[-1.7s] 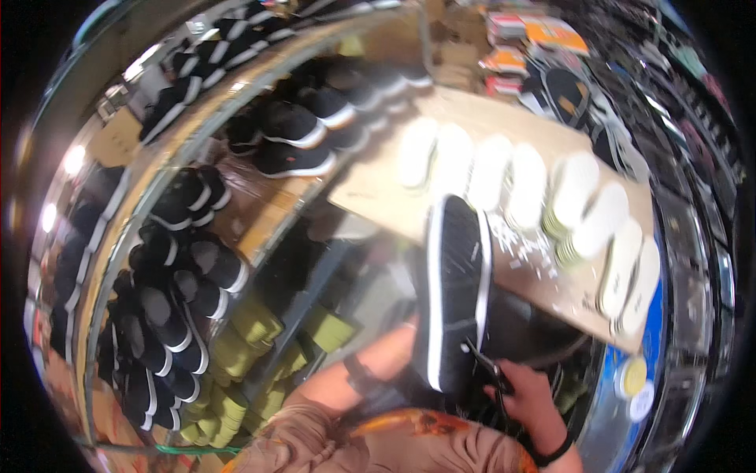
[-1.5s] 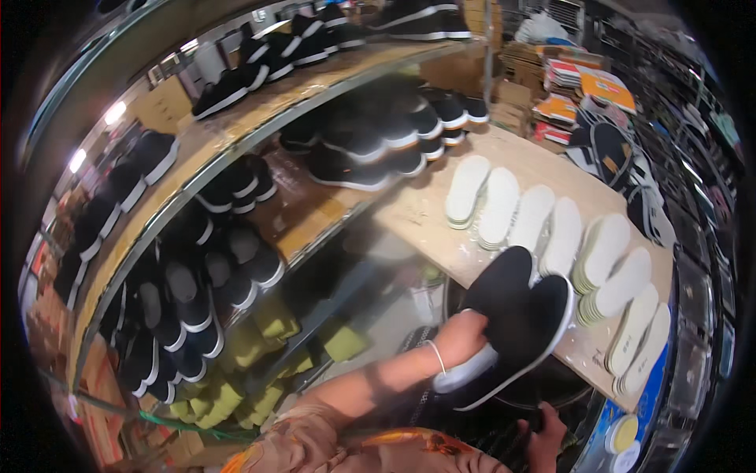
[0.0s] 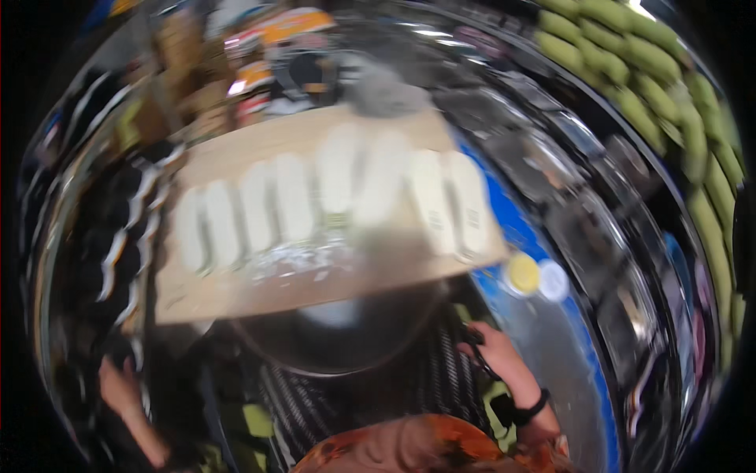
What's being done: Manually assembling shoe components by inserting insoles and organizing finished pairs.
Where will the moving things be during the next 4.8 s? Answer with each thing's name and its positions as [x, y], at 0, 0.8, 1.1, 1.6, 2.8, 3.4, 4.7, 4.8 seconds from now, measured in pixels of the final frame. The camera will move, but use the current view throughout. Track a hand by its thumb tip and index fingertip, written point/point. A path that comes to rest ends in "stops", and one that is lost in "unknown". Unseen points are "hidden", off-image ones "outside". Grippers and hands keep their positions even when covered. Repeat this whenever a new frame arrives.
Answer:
pair of black shoes with black-and-white soles: [109, 361] hidden hidden [120, 375] stops
black scissors: [472, 341] [650, 399] [652, 379] hidden [423, 324] [396, 329] [574, 345] [575, 346]
pair of black shoes with orange soles: hidden [643, 379] [640, 373] hidden [308, 329] [305, 382] [260, 333] [260, 333]
left hand: [124, 363]/[106, 354] [338, 340]/[323, 348] [331, 339]/[321, 343] [333, 346]/[332, 343] [310, 348]/[295, 353] [274, 399]/[280, 379] [270, 356]/[280, 339] [270, 356]/[281, 339]
right hand: [462, 348]/[471, 324] [646, 412]/[658, 401] [643, 391]/[655, 370] unknown

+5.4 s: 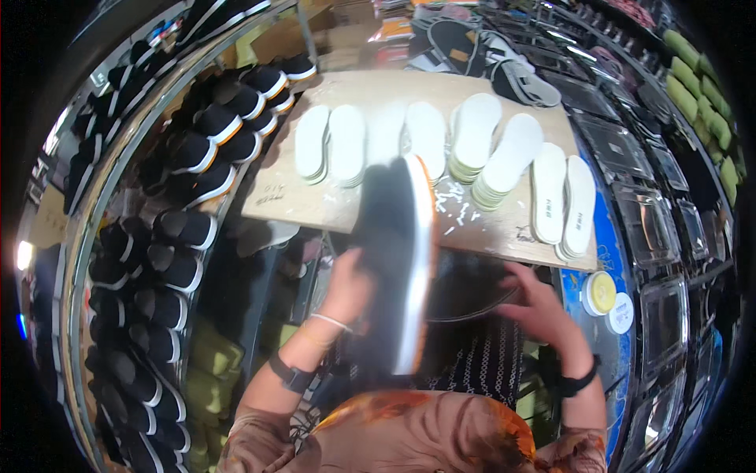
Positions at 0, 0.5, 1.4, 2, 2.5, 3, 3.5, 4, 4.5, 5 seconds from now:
pair of black shoes with orange soles: [392, 263] [421, 267] [420, 270] [420, 270] [420, 270] [420, 270] [419, 273] [418, 274] [419, 271] [427, 264]
white insole with green underside: [384, 135] [384, 135] [384, 133] [310, 168] [351, 309] [386, 322] [395, 276] [391, 275] [394, 270] [390, 267]
white insole with green underside: [426, 138] [426, 138] [425, 135] [513, 156] [476, 338] [437, 330] [436, 301] [433, 299] [436, 286] [441, 292]
left hand: [380, 267]/[383, 255] [386, 261]/[389, 251] [389, 169]/[385, 166] [259, 168]/[277, 170] [323, 354]/[323, 337] [382, 385]/[396, 358] [391, 325]/[401, 313] [381, 308]/[386, 301] [392, 312]/[391, 309] [400, 304]/[400, 291]
right hand: [507, 314]/[513, 268] [519, 250]/[517, 228] [434, 182]/[437, 177] [592, 197]/[587, 181] [536, 390]/[534, 366] [440, 385]/[424, 372] [447, 335]/[432, 330] [439, 326]/[437, 322] [433, 329]/[436, 329] [449, 329]/[443, 297]

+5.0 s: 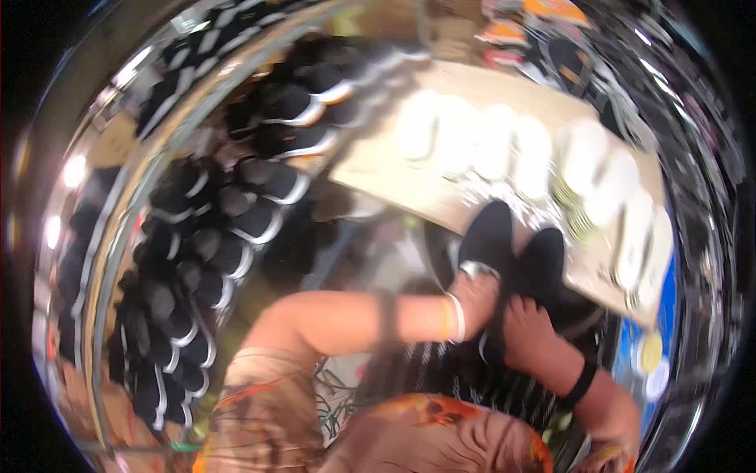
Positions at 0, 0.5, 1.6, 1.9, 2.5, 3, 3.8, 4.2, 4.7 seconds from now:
pair of black shoes with orange soles: [510, 278] [510, 277] [402, 46] [464, 138] [428, 18] [392, 33] [382, 29] stops
white insole with green underside: [478, 272] [481, 284] [353, 40] [419, 124] hidden hidden hidden hidden hidden
white insole with green underside: [519, 310] [525, 318] [429, 33] [482, 125] hidden hidden hidden hidden hidden
left hand: [475, 311]/[477, 298] [500, 361]/[509, 324] [430, 83]/[387, 77] [470, 176]/[426, 164] [437, 22]/[420, 23] [405, 23]/[397, 6] [494, 184]/[496, 167] [492, 172]/[494, 162] [493, 175]/[494, 167]
right hand: [513, 348]/[516, 315] [553, 325]/[552, 292] [553, 315]/[556, 306] [555, 311]/[559, 304] [555, 319]/[559, 317] [555, 321]/[560, 318] [546, 238]/[547, 216] [524, 198]/[529, 189] [528, 191]/[532, 188]

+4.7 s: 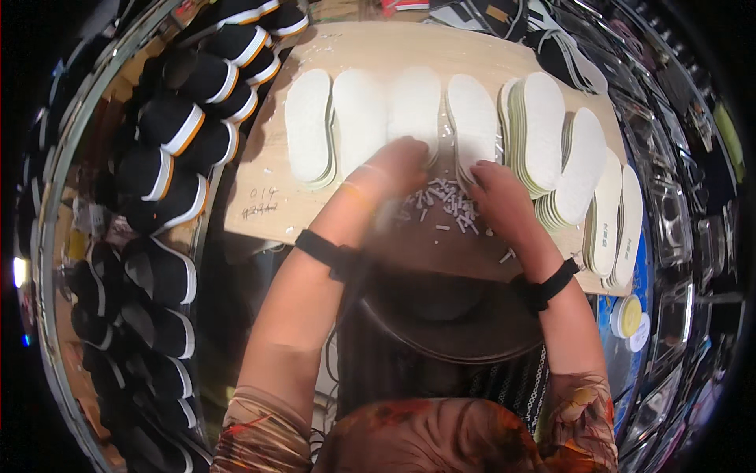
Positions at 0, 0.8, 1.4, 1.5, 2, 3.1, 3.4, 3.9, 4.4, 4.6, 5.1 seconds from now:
white insole with green underside: [472, 128] [479, 123] [478, 124] [487, 126] [442, 181] [472, 136] stops
pile of small white scraps: [443, 203] [443, 203] [443, 203] [443, 203] [443, 203] [443, 203] [462, 236] hidden hidden hidden hidden
left hand: [422, 169]/[421, 156] [473, 186]/[467, 168] [472, 207]/[466, 195] [468, 229]/[468, 215] [457, 279]/[464, 258] [349, 292]/[349, 278] [441, 222]/[438, 193] [452, 314]/[451, 300] [465, 361]/[464, 337] [461, 357]/[461, 331] [464, 352]/[451, 334]
right hand: [474, 185]/[477, 178] [501, 181]/[501, 179] [503, 178]/[502, 178] [521, 170]/[520, 172] [470, 308]/[462, 293] [487, 223]/[495, 195] [479, 227]/[486, 201] [481, 332]/[476, 315] [587, 452]/[590, 447] outside [482, 441]/[483, 440]

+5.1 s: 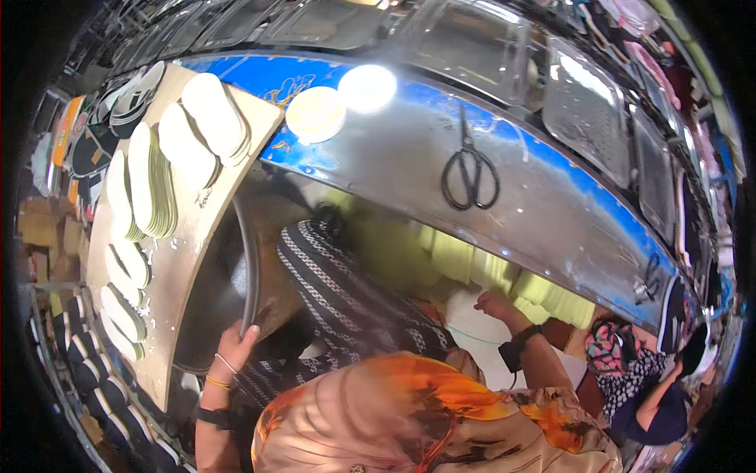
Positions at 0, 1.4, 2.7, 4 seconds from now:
stack of green-and-white insoles: hidden [370, 253] [164, 349] [111, 288]
stack of green-and-white insoles: hidden [340, 234] [177, 367] [154, 388]
left hand: [256, 329]/[251, 325] [271, 311]/[259, 298] [218, 363]/[182, 371] [189, 411]/[166, 399]
right hand: [472, 309]/[474, 305] [404, 267]/[401, 232] [236, 362]/[192, 345] [125, 287]/[134, 271]

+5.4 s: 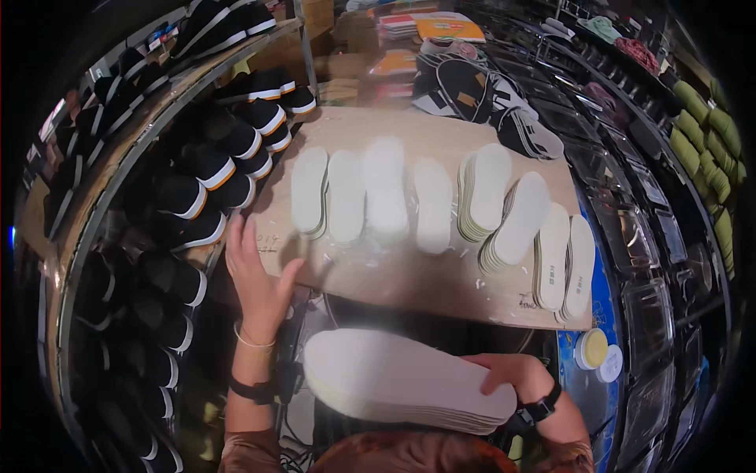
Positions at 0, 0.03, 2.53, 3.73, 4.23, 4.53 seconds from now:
black scissors: [585, 444] [585, 444] [585, 444] [584, 444] [490, 383] [469, 375]
stack of green-and-white insoles: [408, 381] [413, 373] [436, 199] stops
pair of black shoes with orange soles: hidden hidden [663, 439] [406, 348] [365, 397] [361, 399]
left hand: [300, 263]/[255, 219] [298, 265]/[265, 228] [436, 391]/[440, 370] [387, 354]/[375, 359] [340, 405]/[343, 390] [333, 406]/[335, 392]
right hand: [477, 393]/[439, 366] [478, 390]/[445, 360] [657, 446]/[659, 446] [589, 445]/[595, 438] [491, 412]/[495, 373] [467, 400]/[472, 362]

